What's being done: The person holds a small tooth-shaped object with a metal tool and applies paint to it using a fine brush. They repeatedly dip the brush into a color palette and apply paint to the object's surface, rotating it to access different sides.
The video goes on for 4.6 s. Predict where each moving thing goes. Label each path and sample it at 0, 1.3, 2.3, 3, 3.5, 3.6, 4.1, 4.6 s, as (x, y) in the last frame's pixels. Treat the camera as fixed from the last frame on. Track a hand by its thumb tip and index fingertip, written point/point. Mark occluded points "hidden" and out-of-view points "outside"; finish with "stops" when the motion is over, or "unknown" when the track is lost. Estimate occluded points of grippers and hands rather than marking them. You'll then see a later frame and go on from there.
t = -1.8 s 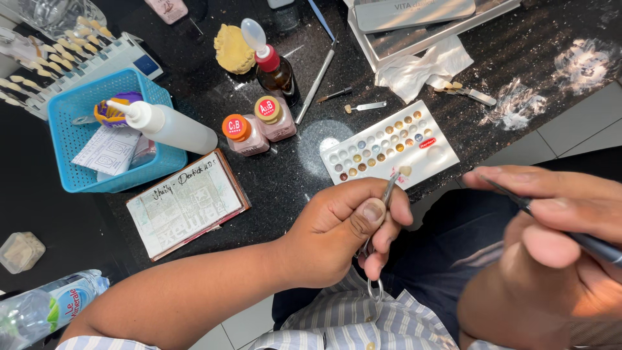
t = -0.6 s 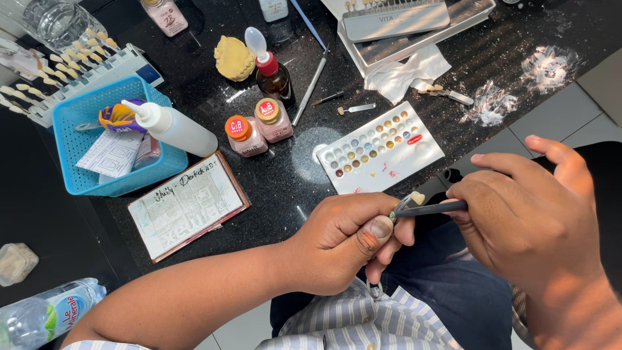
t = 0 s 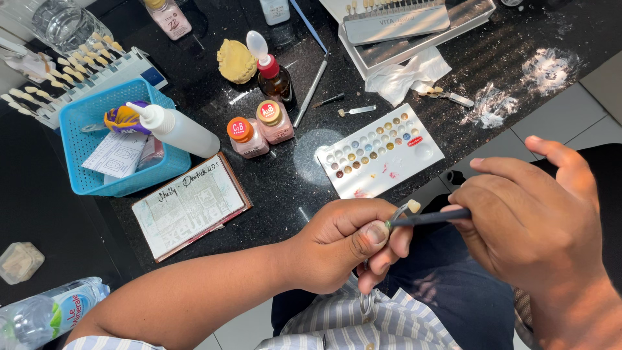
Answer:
metal locking forceps: (386, 229) (394, 246) (376, 213) (335, 186) (329, 158) (328, 159) (324, 152) (324, 160)
small tooth crown: (413, 206) (424, 224) (397, 177) (344, 133) (339, 117) (340, 123) (330, 122) (333, 138)
fine dark-handled paintbrush: (447, 216) (433, 114) hidden hidden hidden hidden hidden (374, 68)
single tooth shade tab: (358, 110) (358, 110) (353, 109) (365, 107) (380, 104) (381, 110) (348, 122) (338, 115)
left hand: (380, 223)/(391, 259) (393, 243)/(407, 266) (372, 208)/(392, 226) (327, 174)/(357, 186) (323, 147)/(355, 152) (319, 152)/(353, 153) (315, 151)/(346, 145) (313, 158)/(348, 161)
right hand: (447, 205)/(462, 202) (439, 123)/(471, 106) (372, 111)/(364, 100) (369, 105)/(366, 97) (389, 99)/(397, 99) (405, 118)/(407, 124) (377, 126)/(377, 131) (368, 128)/(372, 134)

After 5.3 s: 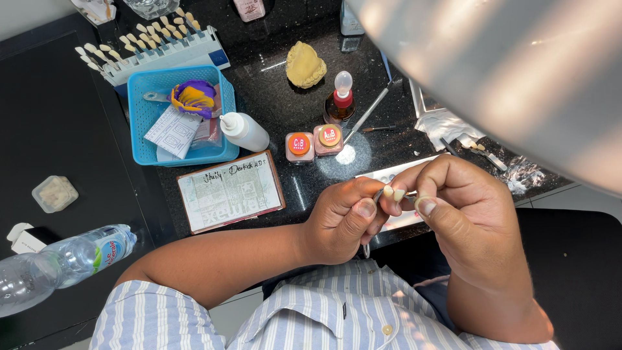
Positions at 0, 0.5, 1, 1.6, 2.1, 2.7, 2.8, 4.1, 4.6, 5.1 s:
small tooth crown: (388, 191) (388, 193) (380, 173) (388, 170) (380, 186) (385, 187) (384, 188) (390, 194) (392, 190) (393, 194)
fine dark-handled paintbrush: (448, 147) (460, 156) (467, 161) (578, 211) (506, 188) (504, 190) (540, 166) (525, 159) (530, 163) (492, 195)
single tooth shade tab: (410, 194) (402, 147) (411, 147) stops
left hand: (368, 203)/(392, 207) (370, 208)/(391, 213) (364, 197)/(382, 204) (367, 196)/(382, 204) (368, 209)/(382, 210) (371, 208)/(385, 213) (372, 208)/(385, 213) (377, 210)/(389, 219) stops
right hand: (423, 201)/(425, 206) (414, 147)/(423, 152) (471, 170)/(487, 161) (575, 217)/(569, 210) (473, 184)/(483, 184) (476, 181)/(488, 179) (523, 159)/(533, 162) (496, 144)/(500, 150) (524, 150)/(528, 156) (457, 186)/(479, 187)

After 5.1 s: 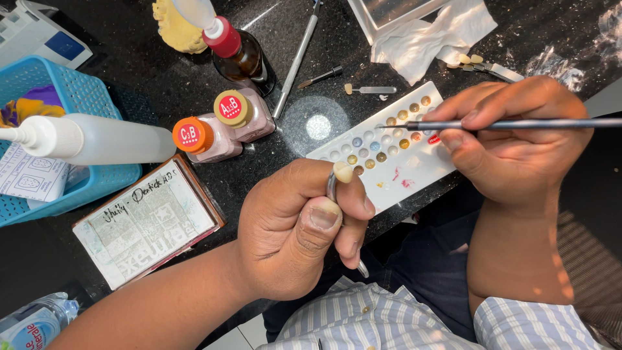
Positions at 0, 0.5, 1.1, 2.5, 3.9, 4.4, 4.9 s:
metal locking forceps: (334, 204) (330, 205) (327, 202) (320, 193) (361, 225) (357, 224) (353, 221)
small tooth crown: (343, 172) (334, 166) (327, 159) (325, 154) (377, 187) stops
fine dark-handled paintbrush: (510, 124) (544, 92) (516, 119) (498, 131) (602, 261) (547, 270) (537, 304)
left hand: (324, 212)/(358, 208) (318, 207)/(350, 207) (314, 202)/(346, 206) (305, 197)/(343, 195) (350, 224)/(382, 213) (344, 224)/(378, 200) (341, 221)/(357, 196)
right hand: (452, 127)/(487, 118) (529, 104)/(556, 83) (461, 123)/(478, 109) (419, 139)/(441, 131) (537, 234)/(565, 214) (489, 235)/(518, 212) (452, 241)/(515, 225)

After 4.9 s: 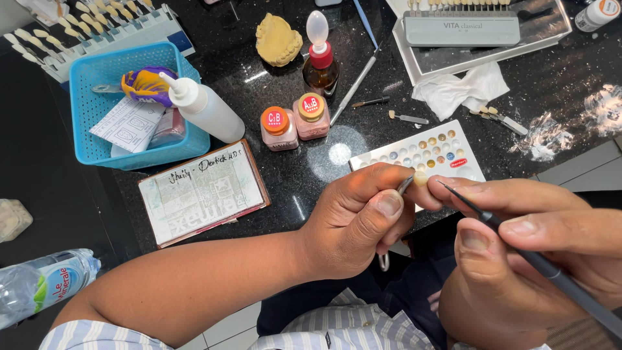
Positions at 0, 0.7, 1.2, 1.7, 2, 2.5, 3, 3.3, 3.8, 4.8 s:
metal locking forceps: (396, 202) (395, 207) (394, 206) (375, 205) (373, 201) (375, 201) (392, 208) (402, 211) stops
small tooth crown: (420, 178) (417, 185) (416, 187) (384, 175) (378, 177) (382, 176) (411, 185) (424, 193) stops
fine dark-handled paintbrush: (539, 262) (527, 284) (517, 283) (554, 219) (535, 205) (528, 202) (593, 220) (575, 285) (538, 300) (534, 299)
left hand: (384, 203)/(404, 181) (384, 209)/(406, 190) (382, 207)/(409, 191) (364, 194)/(391, 197) (361, 193)/(385, 195) (362, 192)/(389, 194) (386, 200)/(412, 206) (396, 210)/(424, 215) (394, 215)/(424, 205) (394, 214)/(424, 204)
right hand: (476, 219)/(526, 204) (461, 231)/(514, 221) (451, 251)/(484, 212) (498, 181)/(523, 192) (480, 167)/(498, 171) (474, 162)/(491, 169) (527, 187)/(555, 184) (496, 243)/(551, 226) (462, 246)/(526, 244) (461, 252)/(517, 239)

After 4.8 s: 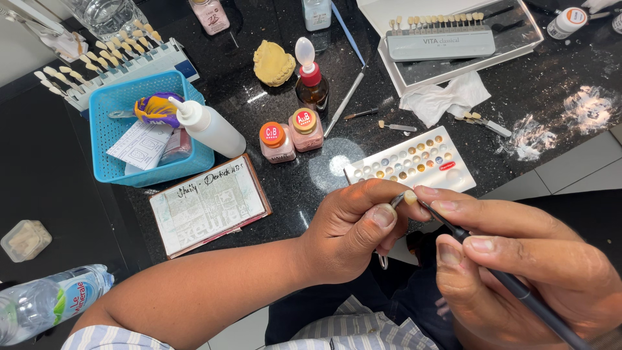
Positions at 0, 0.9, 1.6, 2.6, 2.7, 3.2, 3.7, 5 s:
metal locking forceps: (390, 212) (393, 210) (395, 209) (432, 254) (431, 260) stops
small tooth crown: (410, 196) (414, 195) (416, 193) (463, 261) (461, 269) stops
fine dark-handled paintbrush: (510, 282) (510, 283) (514, 279) (600, 270) (598, 281) (595, 313) (593, 326) (588, 321)
left hand: (383, 213)/(411, 203) (388, 211)/(419, 204) (392, 209)/(419, 207) (420, 251)/(449, 272) (421, 261)/(451, 274) (419, 263)/(443, 271) (422, 263)/(452, 273) (422, 262)/(451, 269)
right hand: (445, 244)/(490, 227) (446, 245)/(491, 230) (444, 242)/(487, 222) (566, 271)/(576, 251) (561, 277)/(567, 262) (534, 297)/(544, 284) (524, 304)/(539, 288) (522, 294)/(538, 283)

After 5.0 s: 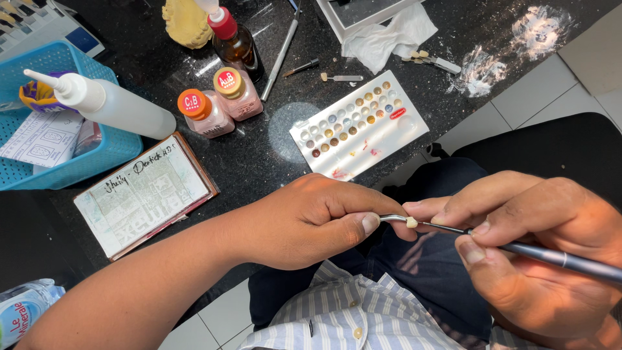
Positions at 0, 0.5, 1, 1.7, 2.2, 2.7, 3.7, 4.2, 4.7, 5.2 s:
metal locking forceps: (385, 219) (385, 218) (385, 218) (385, 218) (385, 218) (384, 218) (383, 215) (368, 191) (370, 193) (367, 181)
small tooth crown: (411, 223) (411, 222) (412, 222) (412, 223) (412, 222) (411, 222) (409, 219) (391, 190) (395, 193) (390, 178)
fine dark-handled paintbrush: (535, 252) (533, 252) (534, 250) (531, 251) (532, 252) (532, 252) (544, 243) (496, 121) (491, 117) (529, 114)
left hand: (374, 220)/(406, 221) (374, 221)/(406, 220) (377, 219)/(407, 221) (377, 220)/(407, 227) (381, 219)/(407, 228) (379, 219)/(407, 229) (376, 215)/(406, 220) (356, 192)/(391, 196) (359, 197)/(395, 195) (359, 183)/(390, 179)
right hand: (472, 235)/(486, 222) (472, 237)/(483, 222) (472, 239)/(485, 224) (475, 242)/(486, 225) (477, 244)/(490, 227) (473, 244)/(485, 226) (484, 224)/(502, 206) (426, 102)/(442, 97) (420, 102)/(436, 98) (457, 104)/(473, 96)

